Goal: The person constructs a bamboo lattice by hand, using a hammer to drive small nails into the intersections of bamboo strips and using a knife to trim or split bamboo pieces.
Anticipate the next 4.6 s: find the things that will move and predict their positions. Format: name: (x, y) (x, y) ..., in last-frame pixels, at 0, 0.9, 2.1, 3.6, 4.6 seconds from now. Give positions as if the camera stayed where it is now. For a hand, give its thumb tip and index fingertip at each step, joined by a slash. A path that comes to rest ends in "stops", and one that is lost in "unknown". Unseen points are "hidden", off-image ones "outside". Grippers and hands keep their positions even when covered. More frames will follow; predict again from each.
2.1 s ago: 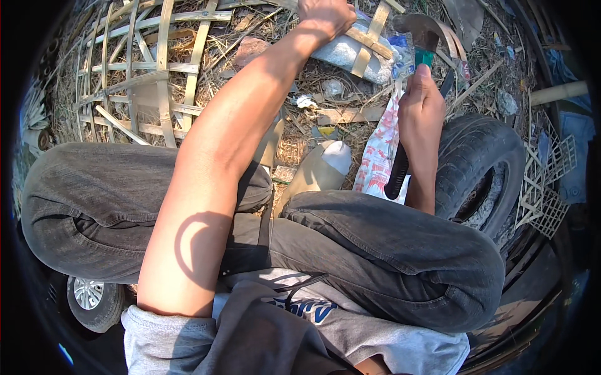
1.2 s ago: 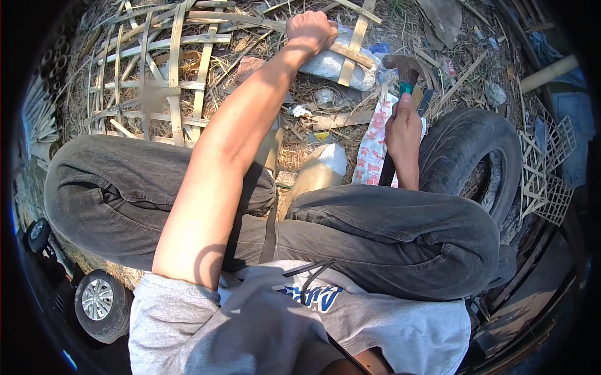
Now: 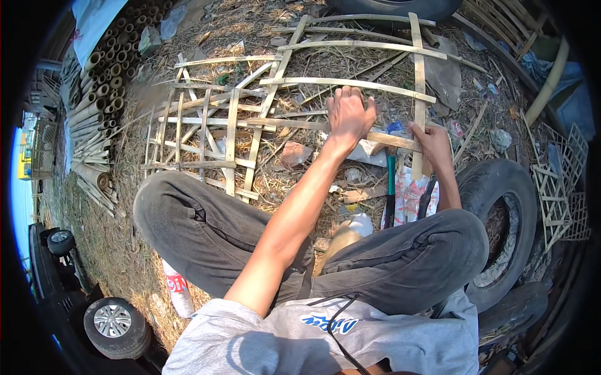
partly built bamboo lattice: (347, 82) (273, 83) (323, 73) (336, 109) (340, 109)
single bamboo strip: hidden hidden (482, 78) (338, 121) (307, 116)
left hand: (372, 100)/(360, 100) (243, 71)/(211, 86) (312, 72)/(278, 87) (347, 118)/(333, 124) (312, 107)/(303, 114)
right hand: (410, 124)/(415, 141) (407, 120)/(414, 124) (478, 56)/(488, 57) (360, 149)/(365, 142) (361, 197)/(363, 186)

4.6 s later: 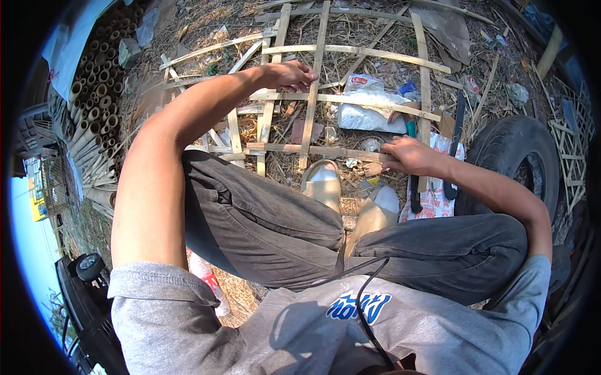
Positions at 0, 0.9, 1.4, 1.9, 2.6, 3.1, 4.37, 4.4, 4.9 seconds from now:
partly built bamboo lattice: (349, 73) (350, 78) (350, 78) (350, 78) (350, 78) (353, 71) (324, 41) (331, 43) (317, 70)
single bamboo strip: (315, 86) (313, 88) (312, 86) (313, 85) (310, 82) (324, 85) (330, 41) (332, 42) (311, 58)
left hand: (318, 76)/(310, 84) (321, 76)/(320, 88) (321, 76)/(316, 87) (323, 75)/(319, 87) (318, 76)/(315, 93) (332, 79)/(323, 97) (314, 24)/(315, 36) (317, 26)/(319, 38) (308, 37)/(316, 49)
right hand: (386, 167)/(387, 155) (391, 169)/(382, 161) (395, 182)/(389, 174) (424, 206)/(424, 203) (479, 95)/(486, 86) (432, 158)/(423, 147) (379, 90)/(363, 86) (378, 93)/(363, 89) (453, 149)/(455, 152)

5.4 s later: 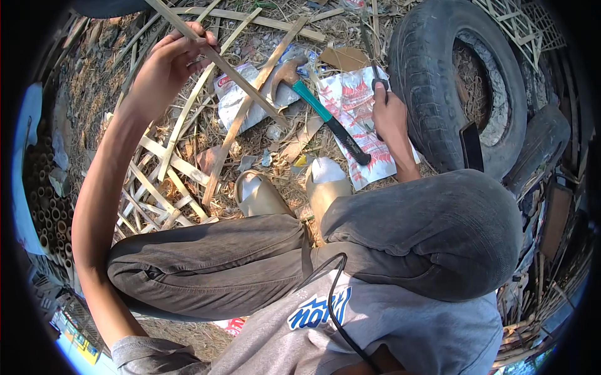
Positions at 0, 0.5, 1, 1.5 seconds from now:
single bamboo strip: (211, 53) (178, 79) (186, 98) (229, 96)
long knife with black handle: (376, 73) (357, 106) (340, 113) (342, 75)
left hand: (200, 39)/(205, 31) outside/(141, 25) (216, 78)/(196, 115) (242, 118)/(228, 113)
right hand: (378, 84)/(380, 100) (397, 108)/(425, 143) (381, 124)/(410, 155) (376, 101)/(367, 126)

